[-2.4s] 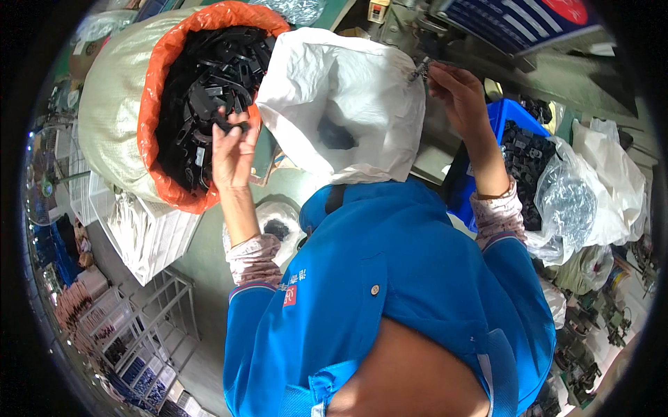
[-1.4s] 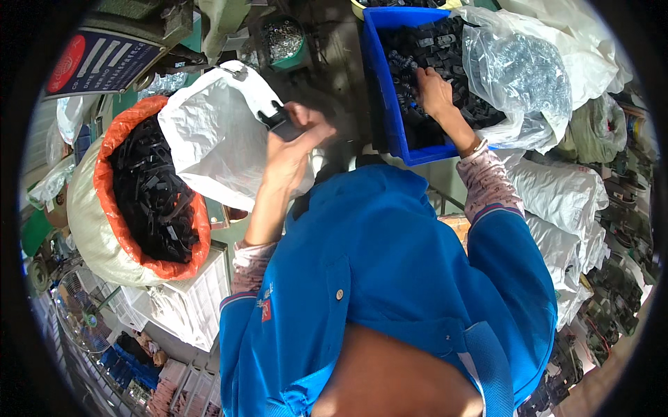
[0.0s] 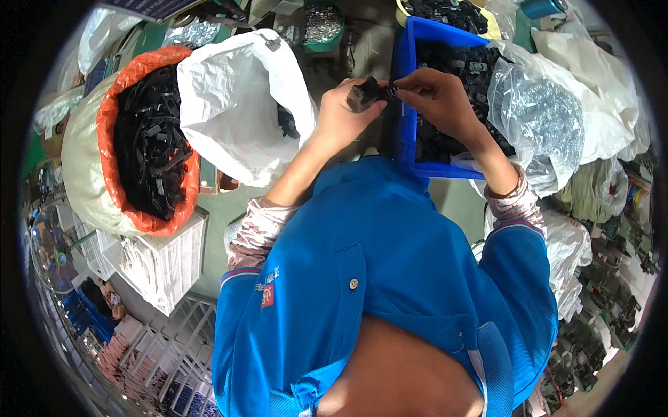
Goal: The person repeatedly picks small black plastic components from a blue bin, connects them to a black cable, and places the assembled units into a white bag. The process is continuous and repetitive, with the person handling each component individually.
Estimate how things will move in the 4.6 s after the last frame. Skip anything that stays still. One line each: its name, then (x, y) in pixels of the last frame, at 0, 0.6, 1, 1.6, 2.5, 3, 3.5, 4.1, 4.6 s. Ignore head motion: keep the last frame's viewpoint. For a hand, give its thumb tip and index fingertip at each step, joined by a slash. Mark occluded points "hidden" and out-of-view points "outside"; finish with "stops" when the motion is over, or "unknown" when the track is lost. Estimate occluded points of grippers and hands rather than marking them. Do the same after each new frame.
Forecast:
curved black plastic handle: (362, 96) (305, 93) (299, 91) (340, 105) (351, 107) (347, 106) (356, 94) (311, 132) (312, 80)
small metal coil spring: (390, 92) (332, 77) (328, 85) (353, 74) (359, 86) hidden hidden hidden hidden
small black plastic block: hidden (344, 81) (344, 80) (364, 61) (365, 71) (355, 84) (364, 77) (341, 72) (320, 69)
left hand: (380, 105)/(381, 87) (334, 88)/(327, 77) (326, 88)/(322, 80) (345, 111)/(348, 86) (357, 113)/(358, 88) (352, 108)/(355, 92) (362, 101)/(349, 94) (323, 114)/(312, 128) (318, 92)/(303, 101)
right hand: (402, 94)/(399, 85) (356, 87)/(348, 79) (358, 81)/(351, 69) (381, 49)/(369, 44) (375, 61)/(367, 57) (363, 75)/(360, 70) (376, 78)/(369, 76) (459, 7)/(455, 0) (383, 49)/(367, 35)

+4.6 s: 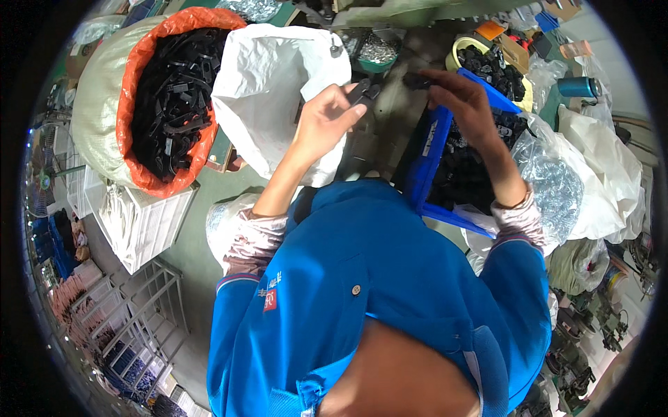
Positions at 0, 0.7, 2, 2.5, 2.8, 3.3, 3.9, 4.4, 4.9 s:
curved black plastic handle: (357, 96) (344, 93) (336, 55) (359, 49) (274, 98) hidden hidden hidden hidden
black plastic bracket: (416, 80) (365, 83) (368, 57) (386, 48) (292, 100) hidden hidden hidden hidden
curved black plastic handle: hidden hidden hidden hidden hidden (183, 112) (299, 99) (387, 114) (410, 122)
left hand: (361, 110)/(345, 114) (340, 104)/(330, 100) (322, 65)/(319, 57) (339, 67)/(336, 49) (243, 97)/(236, 80) (185, 118)/(181, 104) (298, 92)/(310, 80) (411, 135)/(411, 129) (430, 141)/(429, 134)
right hand: (433, 92)/(423, 73) (376, 84)/(365, 67) (384, 53)/(383, 46) (407, 64)/(409, 55) (413, 47)/(413, 47) (372, 46)/(367, 42) (343, 68)/(347, 66) (449, 153)/(448, 142) (454, 153)/(454, 138)

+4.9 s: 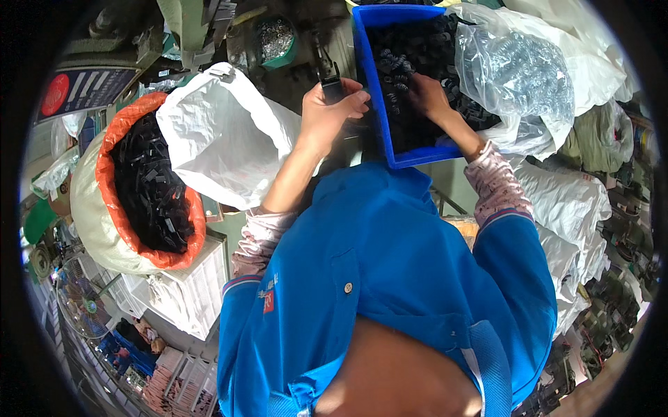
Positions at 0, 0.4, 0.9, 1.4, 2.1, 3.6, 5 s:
curved black plastic handle: (333, 90) (337, 93) (360, 88) (357, 92) (369, 95) (315, 108) (268, 121)
small metal coil spring: hidden (406, 82) (392, 102) (396, 103) (406, 106) (346, 98) (293, 106)
left hand: (362, 95)/(359, 88) (366, 99)/(363, 91) (385, 98)/(383, 92) (385, 97)/(386, 98) (397, 103)/(395, 103) (340, 102)/(337, 94) (284, 105)/(291, 104)
right hand: (414, 88)/(406, 74) (406, 88)/(402, 73) (408, 99)/(401, 93) (406, 105)/(402, 95) (418, 102)/(410, 101) (393, 78)/(394, 67) (319, 89)/(303, 80)

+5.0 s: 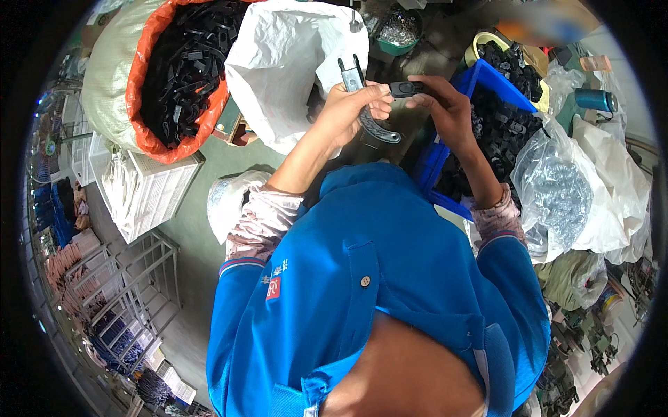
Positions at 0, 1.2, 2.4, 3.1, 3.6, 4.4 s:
curved black plastic handle: (355, 87) (393, 114) (384, 101) (367, 88) (355, 72) (347, 47)
small black plastic block: (405, 90) (409, 95) (398, 83) (381, 72) (367, 63) hidden
black plastic bracket: hidden hidden hidden (489, 48) (388, 68) (377, 40)
left hand: (381, 85)/(384, 89) (395, 117)/(405, 104) (387, 95)/(377, 101) (369, 84)/(359, 93) (358, 85)/(343, 86) (336, 61)/(342, 45)
right hand: (419, 97)/(412, 80) (422, 88)/(414, 82) (523, 65)/(526, 66) (491, 49)/(491, 50) (395, 74)/(394, 59) (389, 52)/(386, 34)

